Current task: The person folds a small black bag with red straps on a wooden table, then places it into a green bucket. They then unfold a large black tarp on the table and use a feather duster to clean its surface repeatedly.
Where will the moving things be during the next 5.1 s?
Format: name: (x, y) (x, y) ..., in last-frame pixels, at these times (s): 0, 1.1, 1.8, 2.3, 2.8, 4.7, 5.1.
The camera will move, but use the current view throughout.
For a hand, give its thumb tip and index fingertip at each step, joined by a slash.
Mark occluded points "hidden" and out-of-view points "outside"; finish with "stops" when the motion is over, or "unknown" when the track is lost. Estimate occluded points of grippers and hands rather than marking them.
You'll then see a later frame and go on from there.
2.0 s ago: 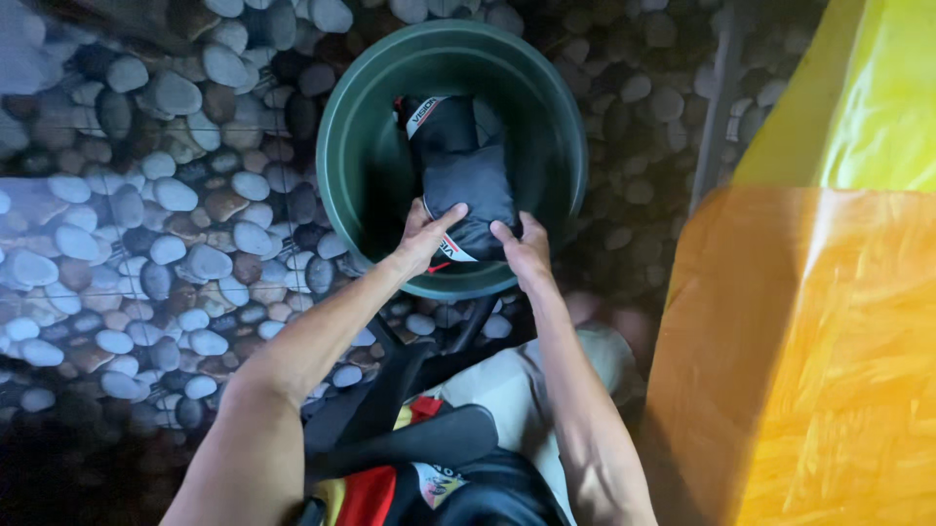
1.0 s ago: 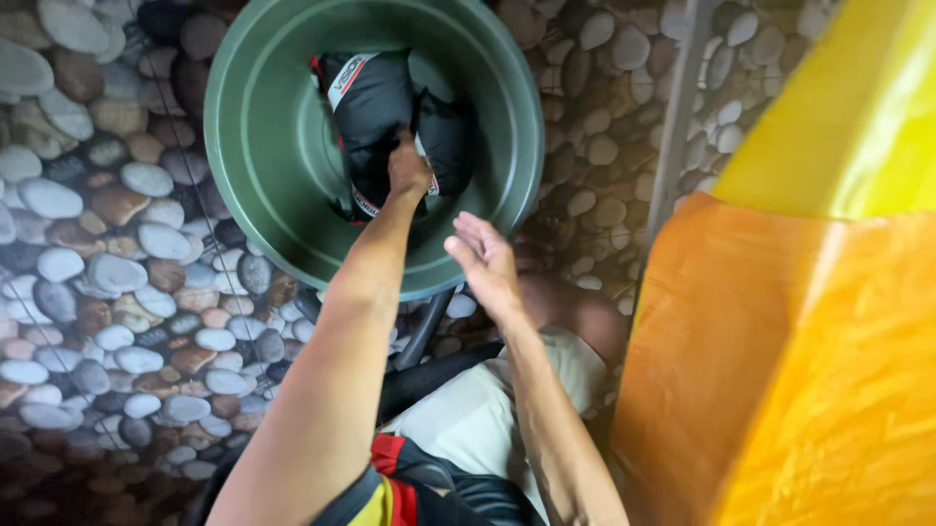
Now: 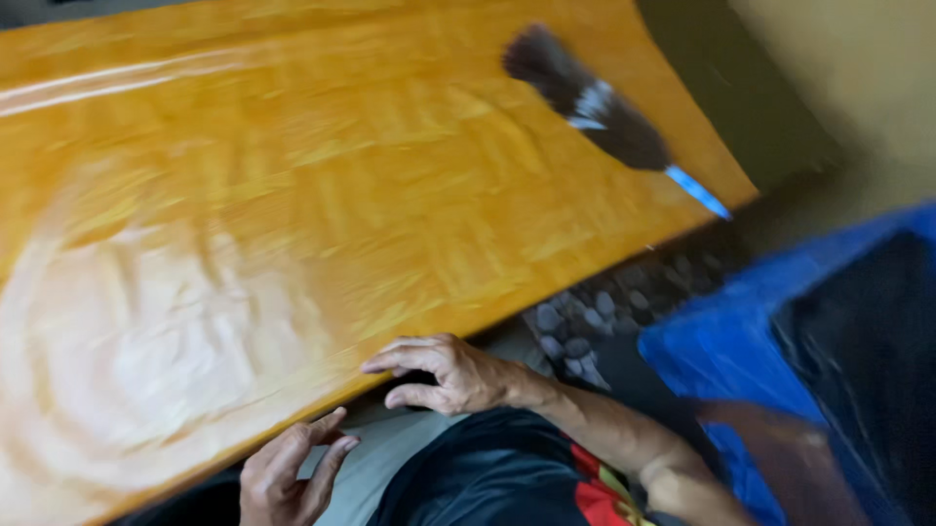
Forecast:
large black tarp with silver stripe: (870, 358) outside outside outside (837, 240) (453, 198) (486, 178)
feather duster with blue handle: (603, 117) (603, 117) (603, 117) (603, 117) (603, 117) (771, 217) (785, 88)
left hand: (355, 451)/(338, 440) (800, 363)/(795, 336) (899, 408)/(867, 396) (691, 180)/(662, 154) (607, 272)/(588, 228) (307, 349)/(283, 328) (349, 328)/(306, 292)
right hand: (389, 411)/(365, 376) outside (869, 467)/(898, 412) (692, 247)/(682, 257) outside/(923, 308) (680, 173)/(705, 133) (780, 165)/(776, 169)

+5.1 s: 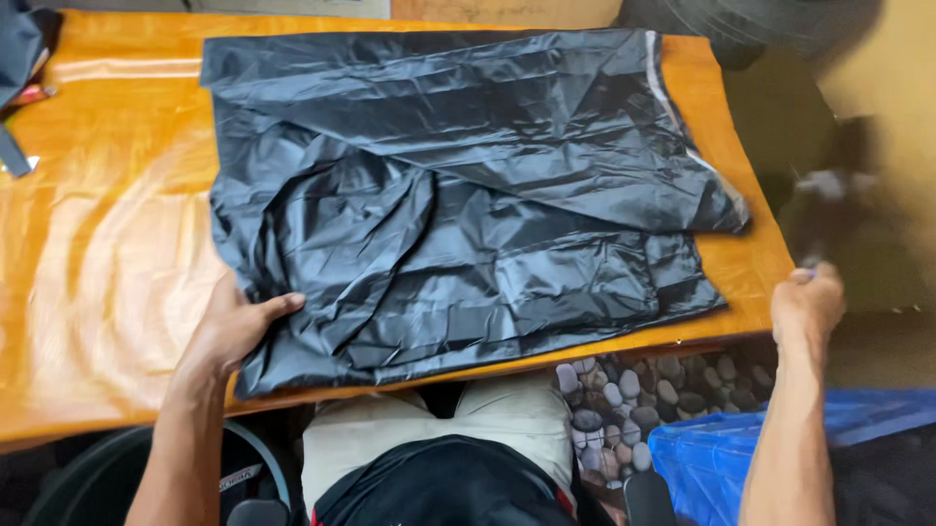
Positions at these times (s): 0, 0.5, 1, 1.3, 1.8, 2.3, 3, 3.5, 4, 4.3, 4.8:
feather duster with blue handle: (828, 202) (487, 84) (699, 139) (509, 242) (810, 214) (790, 215) stops
left hand: (305, 306)/(284, 264) (374, 207)/(350, 145) (409, 190)/(400, 156) (417, 195)/(399, 155) (421, 193)/(405, 153) (415, 199)/(395, 153) (420, 199)/(350, 132) (412, 235)/(384, 181) (412, 237)/(372, 171) (400, 237)/(357, 164) (411, 236)/(370, 170)
right hand: (805, 279)/(801, 282) (533, 204)/(529, 159) (687, 218)/(694, 190) (597, 325)/(580, 307) (795, 308)/(815, 274) (592, 228)/(568, 203) (504, 170)/(487, 171) (512, 197)/(493, 199) (499, 213)/(489, 212) (505, 215)/(489, 216) (525, 238)/(506, 221)

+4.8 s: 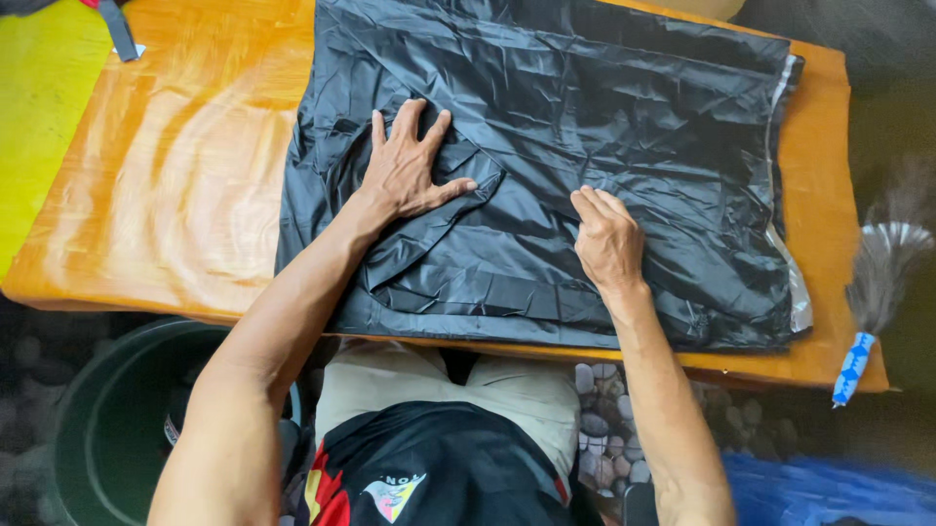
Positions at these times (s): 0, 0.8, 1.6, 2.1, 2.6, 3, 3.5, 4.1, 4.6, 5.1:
feather duster with blue handle: (889, 263) (889, 263) (889, 263) (889, 263) (889, 263) (894, 261) outside (631, 81) (614, 158) (849, 316)
left hand: (475, 197)/(449, 122) (451, 191)/(425, 116) (427, 199)/(433, 174) (511, 179)/(531, 137) (487, 192)/(505, 158) (496, 189)/(509, 161) (493, 189)/(506, 158) stops
right hand: (588, 226)/(573, 203) (594, 230)/(578, 209) (608, 195)/(608, 188) (592, 238)/(583, 216) (652, 259)/(689, 224) (834, 334)/(867, 324) (739, 189)/(761, 135) (639, 208)/(647, 173) (654, 322)/(655, 260) (807, 445)/(837, 406)

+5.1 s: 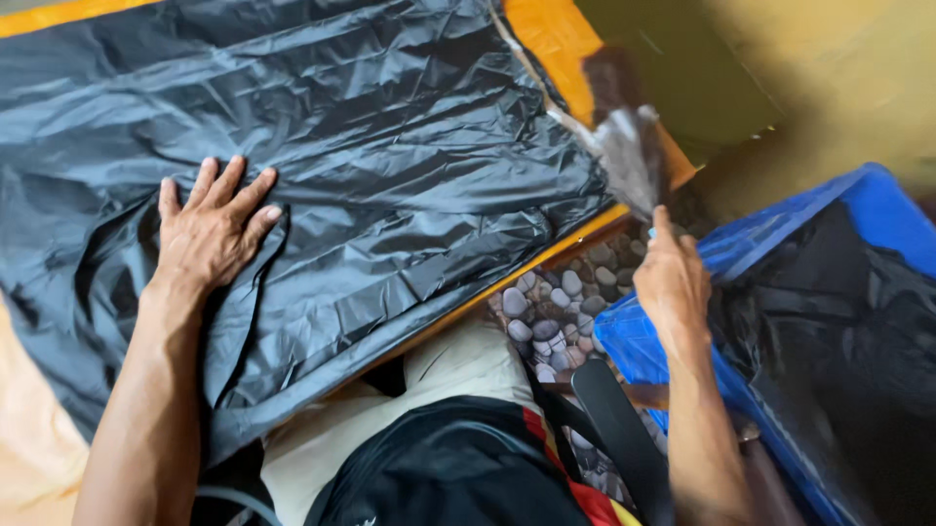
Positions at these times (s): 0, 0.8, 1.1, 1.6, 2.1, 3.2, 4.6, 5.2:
large black tarp with silver stripe: (285, 197) (302, 209) (292, 208) (286, 194) (323, 199) (297, 201) (281, 202) (297, 188)
feather duster with blue handle: (629, 146) (380, 283) (467, 220) (518, 186) (346, 290) (293, 182) (430, 207) (684, 110)
left hand: (275, 223)/(272, 182) (315, 144)/(312, 136) (305, 126)/(273, 154) (296, 135)/(304, 144) (308, 155)/(333, 145) (323, 44)/(323, 45) (308, 141)/(332, 98) (319, 151)/(339, 128)
right hand: (657, 264)/(660, 220) (525, 368)/(499, 333) (587, 324)/(554, 279) (631, 317)/(618, 305) (487, 356)/(454, 333) (405, 259)/(384, 232) (567, 301)/(546, 289) (702, 206)/(705, 188)

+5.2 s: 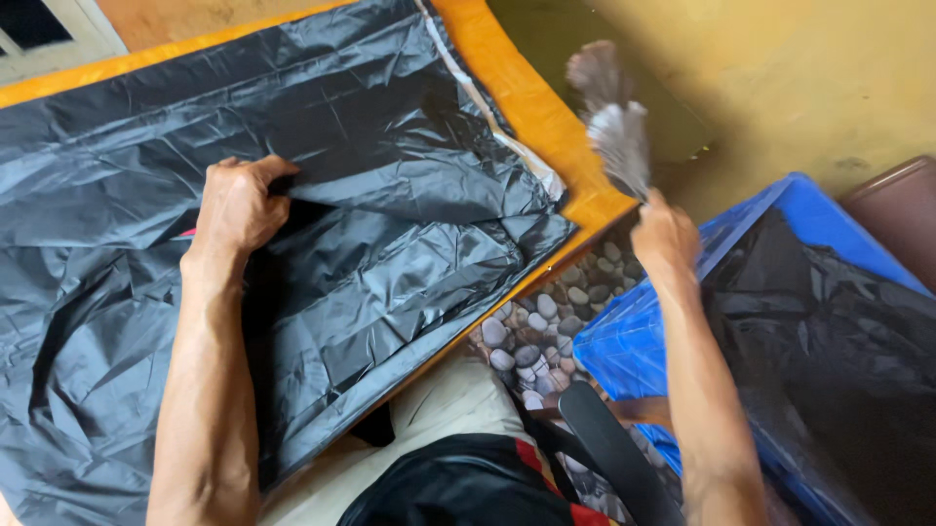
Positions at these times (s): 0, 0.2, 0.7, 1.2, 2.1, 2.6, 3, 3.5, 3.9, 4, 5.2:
large black tarp with silver stripe: (263, 241) (259, 256) (266, 265) (288, 246) (278, 259) (278, 259) (278, 259) (270, 244) (260, 262) (260, 261) (243, 270)
feather duster with blue handle: (619, 134) (589, 114) (593, 136) stops
left hand: (282, 203)/(301, 181) (289, 216)/(302, 195) (244, 213)/(249, 193) (298, 227)/(258, 213) (272, 232)/(216, 177) (169, 201)/(81, 126) (60, 152)/outside outside outside outside (186, 265)/(164, 222)
right hand: (646, 218)/(646, 201) (577, 204)/(593, 177) (530, 198)/(513, 194) (532, 260)/(518, 223) (355, 248)/(350, 197) (152, 120)/(158, 71) (183, 140)/(184, 87) (179, 144)/(178, 87) (208, 136)/(203, 77) (232, 119)/(233, 64) (332, 256)/(311, 204)

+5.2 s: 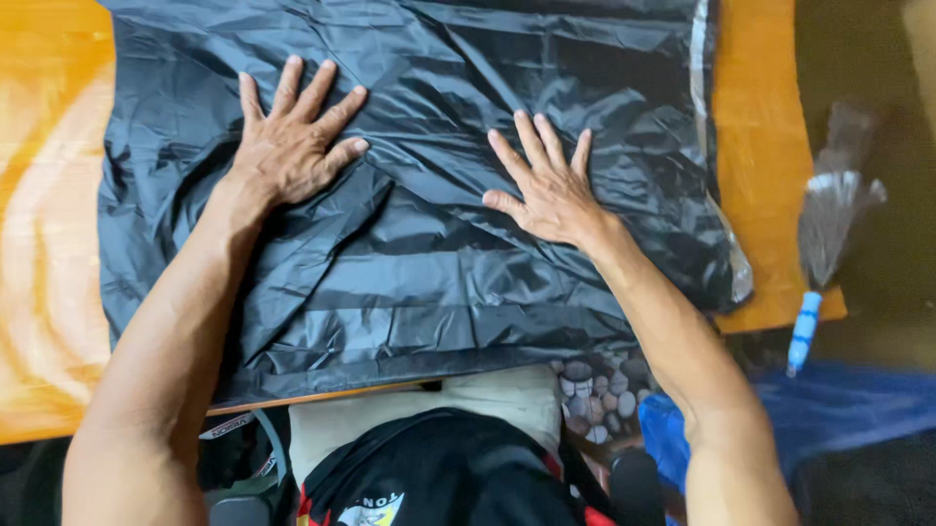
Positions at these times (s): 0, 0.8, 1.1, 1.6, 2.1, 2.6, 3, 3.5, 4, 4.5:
large black tarp with silver stripe: (417, 183) (417, 183) (417, 183) (417, 183) (475, 176) (457, 165) (447, 172) (428, 171) (403, 202) (403, 202)
left hand: (365, 150)/(363, 96) (358, 148)/(355, 96) (361, 159)/(357, 104) (364, 160)/(360, 106) (366, 155)/(358, 102) (366, 155)/(356, 102) (366, 155)/(354, 102) (362, 155)/(358, 103) (353, 156)/(348, 100) (191, 35)/(176, 14)
right hand: (489, 204)/(495, 141) (553, 189)/(581, 135) (560, 194)/(588, 143) (679, 243)/(730, 214) (767, 277)/(750, 293) (725, 271)/(740, 282) (733, 280)/(747, 267) (734, 262)/(741, 266) (492, 190)/(487, 168) (420, 207)/(413, 167)

